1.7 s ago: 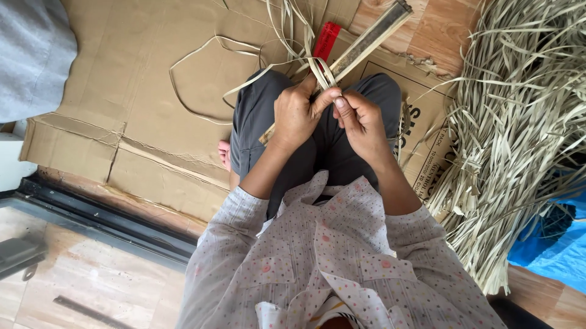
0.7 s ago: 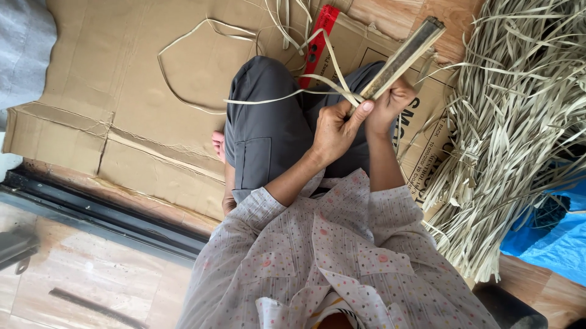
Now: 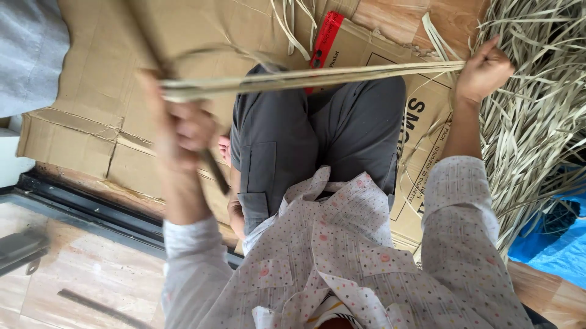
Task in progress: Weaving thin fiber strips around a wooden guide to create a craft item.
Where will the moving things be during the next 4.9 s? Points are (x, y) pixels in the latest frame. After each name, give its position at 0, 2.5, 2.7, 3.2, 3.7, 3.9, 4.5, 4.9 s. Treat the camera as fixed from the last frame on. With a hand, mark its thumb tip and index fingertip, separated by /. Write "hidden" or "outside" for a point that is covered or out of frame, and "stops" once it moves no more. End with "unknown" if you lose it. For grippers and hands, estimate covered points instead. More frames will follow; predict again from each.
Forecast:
flat wooden stick: (176, 90) (239, 24) (273, 34) (271, 48) (329, 92) (340, 95) (340, 92) (413, 120)
bunch of pale fiber strips: (275, 80) outside outside hidden hidden hidden hidden hidden
long pale fiber strip: hidden hidden hidden hidden hidden hidden (548, 242) (558, 176)
left hand: (157, 86)/(180, 108) (260, 45)/(260, 62) (289, 40)/(289, 51) (289, 49)/(287, 46) (335, 91)/(340, 89) (346, 94)/(351, 93) (349, 91)/(352, 92) (414, 148)/(413, 145)
right hand: (496, 32)/(471, 63) outside outside (584, 133)/outside (518, 211)/(520, 209) (516, 221)/(520, 215) (549, 238)/(544, 238) outside

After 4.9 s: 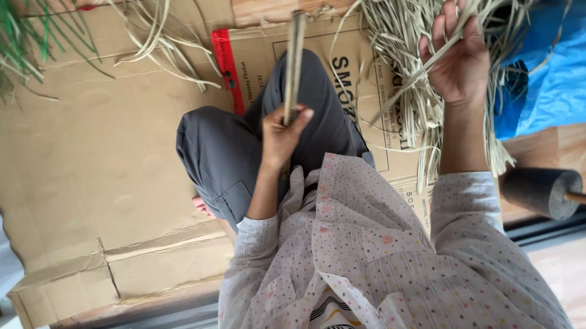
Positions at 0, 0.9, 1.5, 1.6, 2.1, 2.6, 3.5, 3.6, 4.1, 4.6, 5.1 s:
flat wooden stick: (291, 91) (289, 78) (313, 94) (309, 91) (221, 153) (128, 193) (113, 230) (130, 214) (136, 150) (214, 135) (228, 111)
long pale fiber strip: (441, 51) (349, 63) (348, 81) (351, 77) (303, 108) (241, 137) (25, 151) (43, 146) (120, 143) (140, 149) (167, 147)
left hand: (310, 113)/(308, 111) (300, 78)/(316, 90) (334, 104)/(336, 101) (327, 108)/(332, 104) (237, 192)/(242, 183) (180, 186)/(176, 185) (132, 208)/(133, 200) (143, 198)/(156, 193) (174, 138)/(169, 141) (219, 152)/(223, 139) (236, 121)/(246, 136)
right hand: (474, 19)/(462, 3) (340, 68)/(321, 65) (351, 79)/(341, 82) (388, 72)/(379, 64) outside/(362, 10) (246, 70)/(239, 76) outside outside (204, 119)/(211, 135) (212, 122)/(210, 117) (236, 90)/(241, 115)

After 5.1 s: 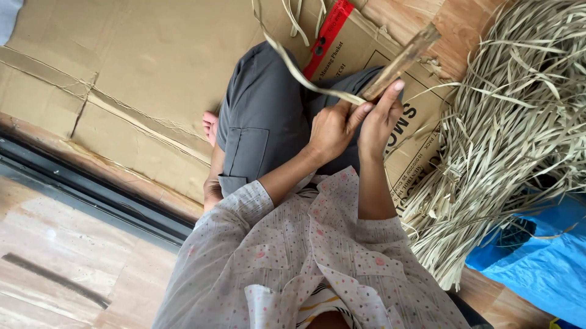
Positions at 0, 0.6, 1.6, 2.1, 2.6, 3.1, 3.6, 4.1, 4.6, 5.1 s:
flat wooden stick: (371, 93) (380, 103) (365, 80) (375, 83) (354, 77) (358, 68) (361, 68) (361, 68) (381, 90) (347, 71)
long pale fiber strip: (293, 69) (319, 68) (297, 60) (305, 48) (290, 53) (283, 45) (294, 38) (289, 48) (298, 57) (288, 92)
left hand: (373, 107)/(355, 122) (368, 116)/(352, 141) (364, 95)/(361, 103) (366, 98)/(360, 122) (362, 99)/(349, 113) (361, 77)/(356, 100) (363, 84)/(359, 97) (365, 83)/(364, 99) (378, 105)/(363, 122) (360, 88)/(356, 96)
right hand: (400, 87)/(370, 104) (396, 58)/(381, 85) (397, 65)/(366, 89) (405, 60)/(382, 82) (439, 45)/(407, 67) (361, 86)/(360, 86) (372, 80)/(371, 80) (371, 84)/(370, 84) (386, 63)/(385, 64) (390, 65)/(387, 62)

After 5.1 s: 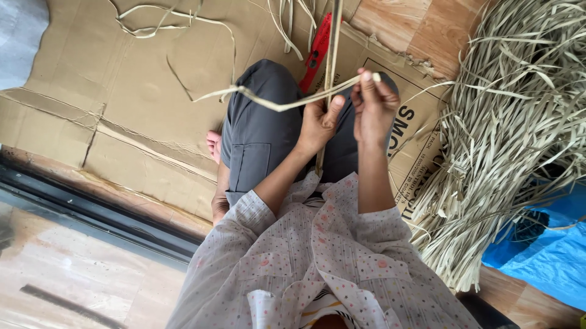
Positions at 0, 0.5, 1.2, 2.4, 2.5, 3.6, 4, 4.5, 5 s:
flat wooden stick: (329, 82) (345, 80) (339, 82) (264, 78) (234, 74) (289, 78) (334, 99) (345, 95) (362, 113)
long pale fiber strip: (275, 107) (267, 101) (279, 101) (305, 81) (284, 76) (276, 78) (275, 88) (269, 94) (294, 64)
left hand: (342, 96)/(340, 104) (348, 89)/(349, 112) (357, 95)/(347, 99) (248, 69)/(263, 103) (231, 64)/(250, 92) (316, 80)/(311, 78) (340, 99)/(337, 104) (354, 101)/(346, 121) (362, 124)/(360, 135)
right hand: (369, 72)/(366, 69) (357, 77)/(344, 92) (364, 81)/(358, 79) (431, 84)/(418, 93) (427, 83)/(417, 88) (372, 93)/(371, 92) (355, 90)/(353, 88) (369, 87)/(358, 86) (395, 68)/(390, 69)

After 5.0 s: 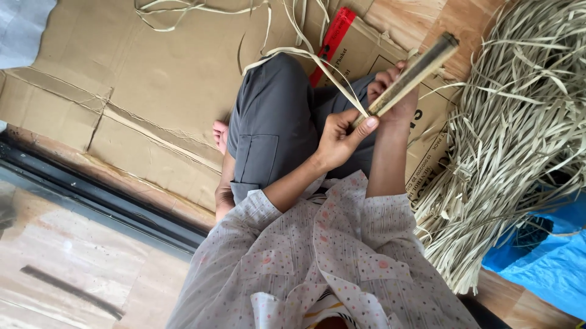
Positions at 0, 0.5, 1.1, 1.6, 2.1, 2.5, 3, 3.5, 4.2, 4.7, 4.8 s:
flat wooden stick: (375, 110) (310, 64) (353, 69) (373, 72) (308, 78) (208, 31) (192, 76) (305, 82) (343, 95) stops
long pale fiber strip: (307, 55) (323, 76) (303, 84) (293, 59) (314, 54) (283, 25) (246, 40) (227, 80) (268, 70) (328, 90) (332, 93)
left hand: (374, 121)/(371, 132) (320, 80)/(323, 93) (375, 76)/(372, 68) (366, 81)/(375, 92) (307, 50)/(328, 61) outside (204, 85)/(192, 89) (310, 85)/(311, 104) (335, 107)/(332, 131) (324, 111)/(324, 139) (324, 110)/(325, 143)
right hand: (410, 65)/(405, 66) (464, 66)/(458, 60) (408, 78)/(398, 71) (380, 84)/(368, 93) (453, 98)/(441, 104) (465, 102)/(450, 111) (376, 64)/(373, 65) (322, 85)/(319, 89) (386, 45)/(371, 52) (434, 39)/(421, 42) (450, 46)/(436, 51)

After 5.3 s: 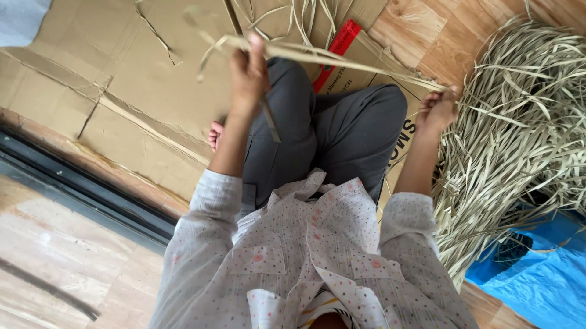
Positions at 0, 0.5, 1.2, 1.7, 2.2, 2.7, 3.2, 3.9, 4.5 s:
flat wooden stick: (249, 57) (346, 88) (353, 82) (350, 90) (336, 88) (312, 84) (271, 58) hidden hidden
long pale fiber strip: (298, 50) (293, 52) (300, 73) (316, 78) (321, 88) (321, 72) (294, 36) (276, 49) (269, 61)
left hand: (262, 47)/(265, 58) (349, 96)/(348, 95) (347, 83)/(349, 115) (342, 85)/(343, 121) (325, 83)/(327, 118) (302, 65)/(302, 104) (275, 38)/(267, 85) (246, 30)/(244, 49) (238, 38)/(230, 55)
right hand: (454, 89)/(445, 95) (396, 78)/(389, 74) (398, 89)/(390, 85) (417, 81)/(404, 83) (429, 100)/(419, 104) (431, 123)/(420, 127) (396, 88)/(396, 73) (322, 101)/(323, 99) (322, 110)/(318, 107)

